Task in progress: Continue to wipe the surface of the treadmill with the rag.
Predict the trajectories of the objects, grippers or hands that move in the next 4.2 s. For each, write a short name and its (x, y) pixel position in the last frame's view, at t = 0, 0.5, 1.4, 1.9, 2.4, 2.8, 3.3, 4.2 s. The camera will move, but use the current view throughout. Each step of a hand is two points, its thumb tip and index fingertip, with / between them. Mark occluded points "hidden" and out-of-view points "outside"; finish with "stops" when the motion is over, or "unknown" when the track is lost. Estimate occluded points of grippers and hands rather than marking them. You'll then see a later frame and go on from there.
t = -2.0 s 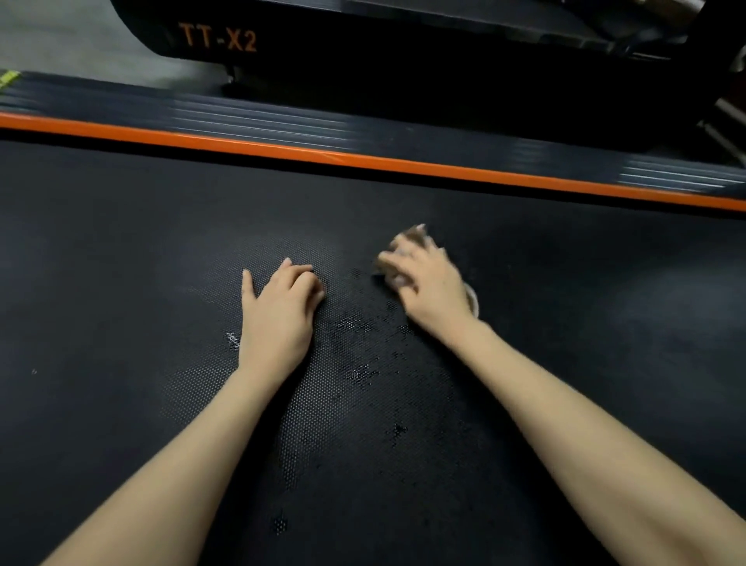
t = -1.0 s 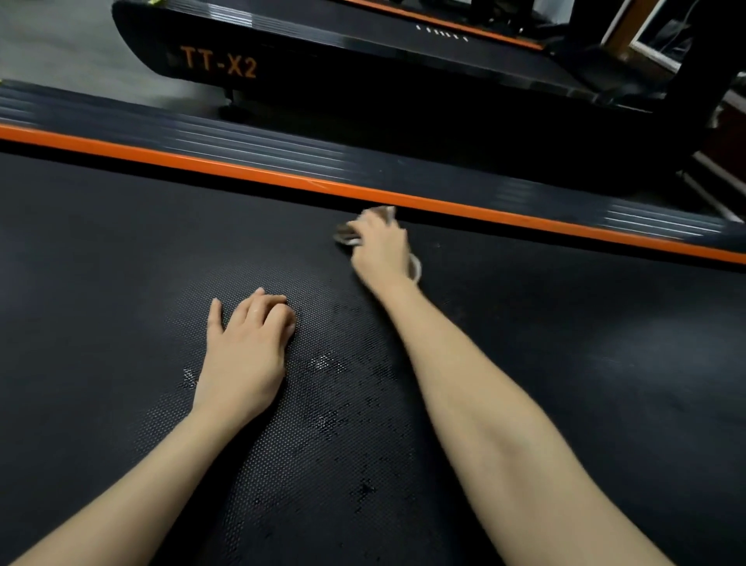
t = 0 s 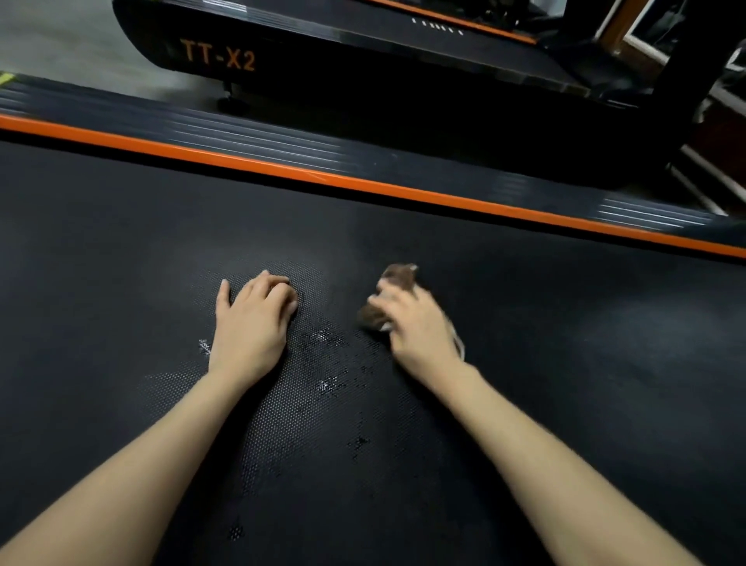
brown rag with white trim: (401, 306) (467, 366) (416, 538) (419, 553) (476, 510) (439, 555) (478, 433) (313, 446)
left hand: (290, 299)/(289, 303) (290, 302)/(289, 303) (265, 386)/(265, 388) (264, 382)/(263, 382) (272, 375)/(268, 372) (249, 354)/(247, 358) (253, 354)/(254, 356) (252, 355)/(253, 362)
right hand: (395, 323)/(376, 303) (461, 388)/(437, 360) outside/(369, 501) outside/(369, 500) (441, 525)/(444, 466) outside/(408, 508) (435, 419)/(461, 388) (277, 477)/(272, 429)

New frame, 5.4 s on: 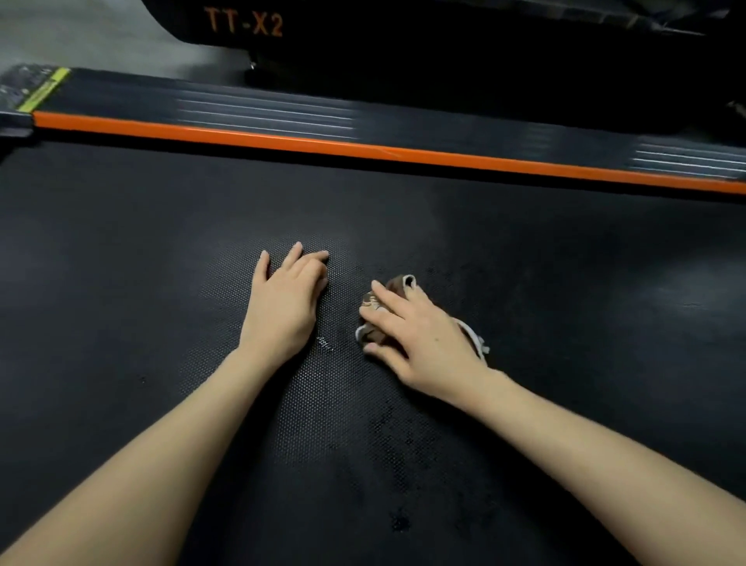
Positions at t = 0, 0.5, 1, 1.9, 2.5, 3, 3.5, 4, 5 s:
brown rag with white trim: (406, 323) (398, 280) (384, 269) (425, 195) (402, 254) (435, 357) (417, 492) (435, 561) outside
left hand: (322, 276)/(323, 280) (321, 274)/(324, 284) (323, 275)/(326, 283) (321, 273)/(325, 286) (318, 272)/(326, 265) (308, 278)/(315, 274) (310, 401)/(313, 409) (312, 402)/(313, 403) (290, 391)/(293, 383)
right hand: (369, 340)/(364, 311) (365, 289)/(364, 270) (356, 288)/(351, 259) (403, 174)/(408, 173) (358, 248)/(366, 219) (416, 348)/(402, 309) (386, 512)/(383, 468) outside/(381, 532) outside/(461, 515)

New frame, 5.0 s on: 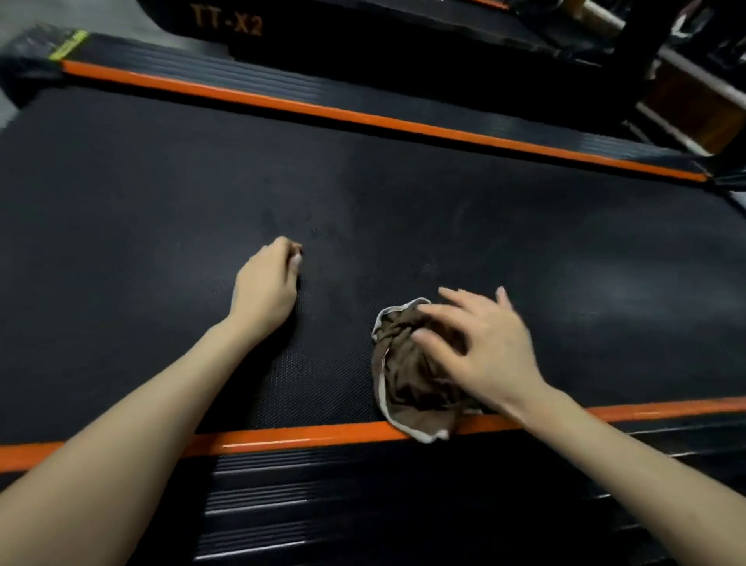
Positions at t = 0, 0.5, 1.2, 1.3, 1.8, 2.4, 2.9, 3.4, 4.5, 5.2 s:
brown rag with white trim: (420, 369) (391, 358) (370, 297) (363, 258) (322, 259) (336, 196) (346, 171) (349, 173) (328, 148) (317, 172)
left hand: (295, 254)/(295, 256) (248, 229)/(247, 230) (248, 212)/(245, 211) (243, 210)/(242, 211) (245, 209)/(247, 215) (243, 208)/(247, 215) (235, 179)/(238, 186) stops
right hand: (412, 331)/(417, 307) (359, 379)/(346, 359) (330, 310)/(324, 295) (325, 261)/(324, 249) (287, 263)/(285, 258) (299, 192)/(297, 187) (315, 159)/(317, 151) (313, 169)/(318, 157) (298, 129)/(308, 127) (285, 169)/(287, 169)

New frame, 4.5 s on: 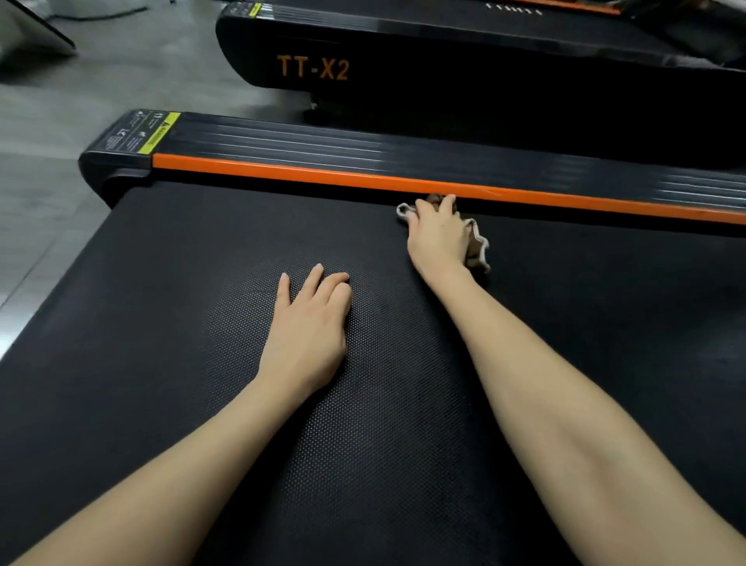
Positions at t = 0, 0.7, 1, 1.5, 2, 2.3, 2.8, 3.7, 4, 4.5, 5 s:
brown rag with white trim: (449, 233) (447, 283) (491, 337) (532, 446) (512, 553) outside outside outside (397, 374) (359, 443) (367, 319)
left hand: (338, 301)/(344, 300) (339, 299)/(343, 300) (339, 298)/(341, 294) (338, 297)/(341, 288) (325, 452)/(316, 456) (215, 486)/(208, 482) (209, 487)/(206, 481) (214, 441)/(202, 444) (220, 391)/(209, 394) (214, 391)/(211, 397) (253, 316)/(243, 328)
right hand: (413, 212)/(421, 205) (406, 282)/(403, 274) (454, 336)/(444, 324) (491, 450)/(475, 430) (445, 563)/(431, 516) (571, 558)/(560, 520) outside outside/(308, 556) (361, 370)/(362, 346) (296, 506)/(291, 417) (351, 325)/(347, 298)

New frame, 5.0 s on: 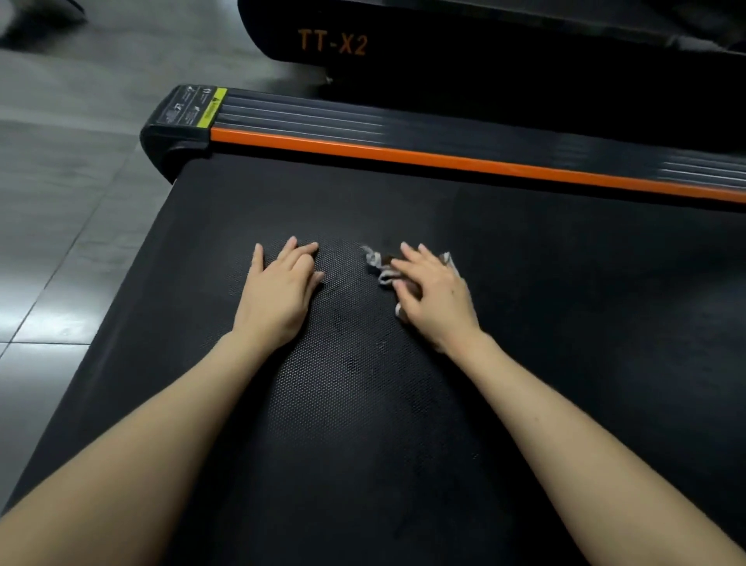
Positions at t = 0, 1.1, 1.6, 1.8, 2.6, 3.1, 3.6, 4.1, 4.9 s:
brown rag with white trim: (411, 275) (428, 203) (431, 200) (397, 208) (385, 310) (393, 347) (420, 496) outside (436, 423)
left hand: (317, 271)/(306, 282) (319, 270)/(311, 287) (319, 271)/(311, 289) (319, 271)/(310, 288) (317, 268)/(310, 278) (313, 264)/(312, 261) (282, 293)/(274, 302) (268, 326)/(263, 336) (262, 366)/(257, 366)
right hand: (398, 279)/(393, 258) (401, 179)/(404, 171) (397, 198)/(402, 178) (365, 214)/(361, 197) (363, 323)/(351, 310) (371, 368)/(359, 354) (454, 538)/(391, 437) outside/(519, 445) (381, 419)/(371, 388)

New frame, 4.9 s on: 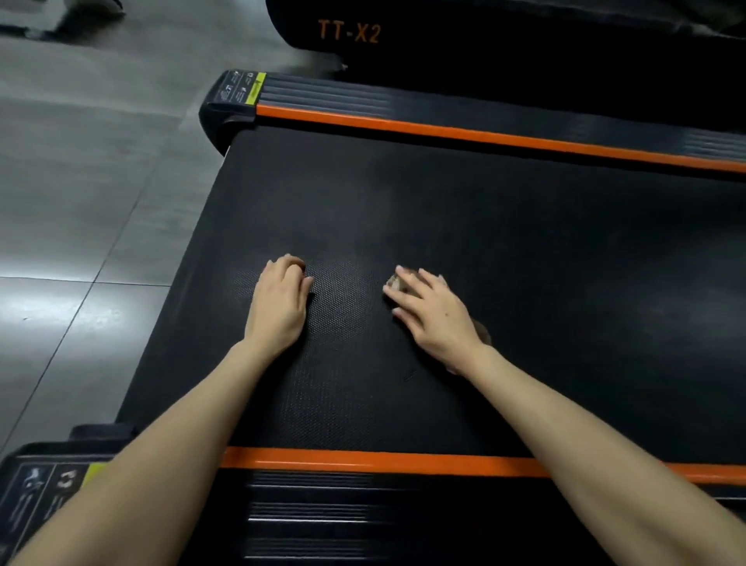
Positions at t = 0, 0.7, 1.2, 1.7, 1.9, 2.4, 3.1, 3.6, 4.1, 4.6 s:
brown rag with white trim: (434, 319) (393, 376) (412, 301) (404, 220) (402, 200) (445, 186) (388, 172) (383, 194) (390, 254) (482, 347)
left hand: (306, 276)/(302, 280) (311, 279)/(301, 285) (300, 226)/(294, 238) (309, 193)/(302, 198) (311, 193)/(306, 196) (310, 194)/(307, 202) (311, 193)/(309, 200) (309, 191)/(307, 196) (298, 217)/(295, 216) (293, 286)/(283, 295)
right hand: (394, 312)/(386, 298) (356, 399)/(335, 390) (375, 304)/(360, 286) (376, 208)/(368, 196) (374, 180)/(369, 172) (422, 169)/(417, 162) (346, 162)/(344, 148) (337, 195)/(334, 186) (344, 252)/(342, 240) (441, 371)/(428, 345)

